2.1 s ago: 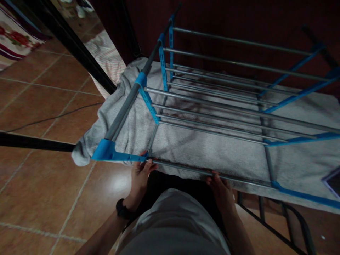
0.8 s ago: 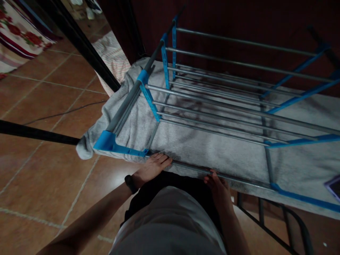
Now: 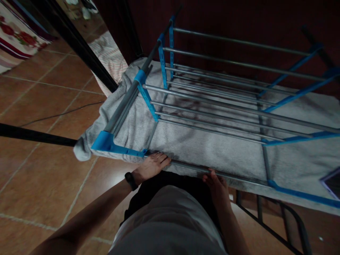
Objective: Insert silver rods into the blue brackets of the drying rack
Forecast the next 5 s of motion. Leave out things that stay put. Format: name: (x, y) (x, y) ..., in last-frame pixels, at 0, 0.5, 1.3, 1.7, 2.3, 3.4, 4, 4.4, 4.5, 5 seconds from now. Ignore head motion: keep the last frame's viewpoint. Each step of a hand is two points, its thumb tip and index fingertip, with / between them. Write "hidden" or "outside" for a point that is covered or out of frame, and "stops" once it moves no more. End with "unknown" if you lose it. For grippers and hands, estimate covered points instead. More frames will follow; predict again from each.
left hand: (166, 164)/(171, 161) (164, 163)/(164, 158) unknown
right hand: (212, 173)/(210, 171) (238, 178)/(235, 176) (264, 180)/(260, 180) (262, 180)/(259, 181) (268, 183)/(266, 182) stops

